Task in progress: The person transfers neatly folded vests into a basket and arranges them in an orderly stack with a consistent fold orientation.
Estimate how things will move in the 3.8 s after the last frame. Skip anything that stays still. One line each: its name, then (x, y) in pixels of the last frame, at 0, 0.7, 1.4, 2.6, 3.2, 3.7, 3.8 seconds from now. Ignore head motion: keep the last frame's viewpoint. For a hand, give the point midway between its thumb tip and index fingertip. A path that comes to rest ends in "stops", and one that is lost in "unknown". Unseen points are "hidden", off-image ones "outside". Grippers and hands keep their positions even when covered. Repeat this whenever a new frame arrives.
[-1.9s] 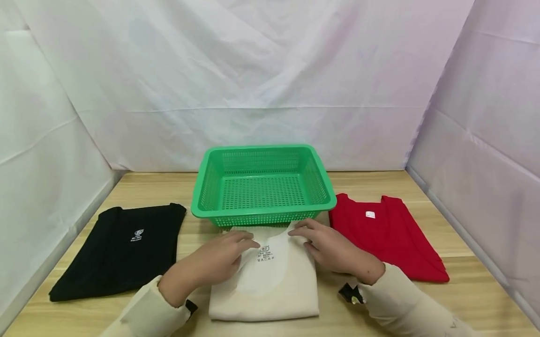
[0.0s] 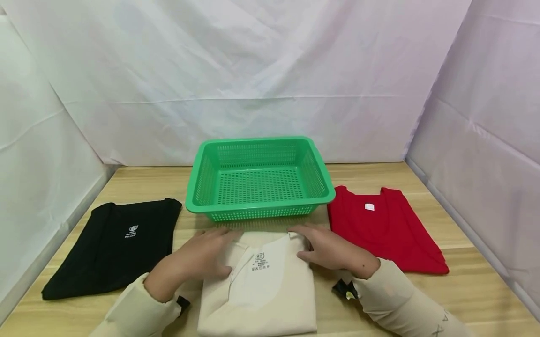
cream folded vest: (259, 282) (262, 288) (262, 287) (264, 281) (266, 265) (269, 239) (269, 229)
left hand: (235, 251) (231, 266) (237, 265) (244, 257) (250, 239) (240, 212) (239, 204)
right hand: (293, 244) (295, 256) (289, 256) (284, 251) (286, 241) (297, 207) (300, 200)

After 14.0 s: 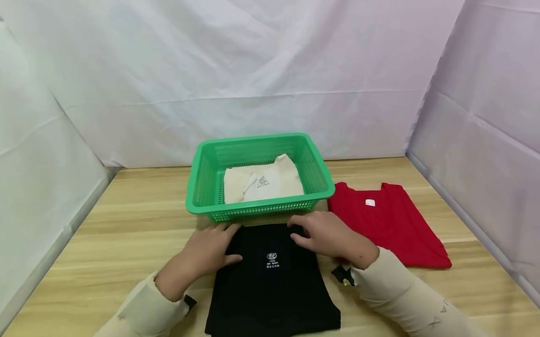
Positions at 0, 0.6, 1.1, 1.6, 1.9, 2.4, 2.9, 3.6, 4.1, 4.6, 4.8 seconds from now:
black folded vest: (272, 279) (272, 280) (272, 282) (272, 284) (271, 286) (271, 289) (271, 289) (272, 288) (270, 279) (268, 249) (268, 239)
left hand: (240, 243) (238, 240) (240, 243) (239, 255) (244, 260) (245, 264) (245, 259) (240, 273) (245, 250) (241, 226) (239, 223)
right hand: (290, 235) (298, 235) (295, 244) (295, 251) (297, 256) (294, 265) (305, 273) (304, 273) (297, 261) (298, 236) (301, 226)

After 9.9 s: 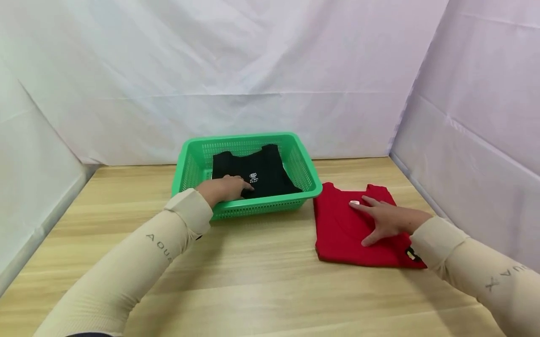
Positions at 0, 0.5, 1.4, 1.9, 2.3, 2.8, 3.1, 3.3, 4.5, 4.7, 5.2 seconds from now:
red folded vest: (365, 227) (356, 246) (328, 272) (302, 277) (286, 282) (268, 285) stops
left hand: (249, 195) (248, 195) (249, 194) (249, 195) (248, 194) (249, 195) (248, 195) (248, 195) (227, 249) (228, 249) (226, 255)
right hand: (357, 227) (350, 247) (323, 272) (297, 277) (281, 282) (264, 286) (258, 286) (257, 287) (264, 278) (267, 269) (285, 233)

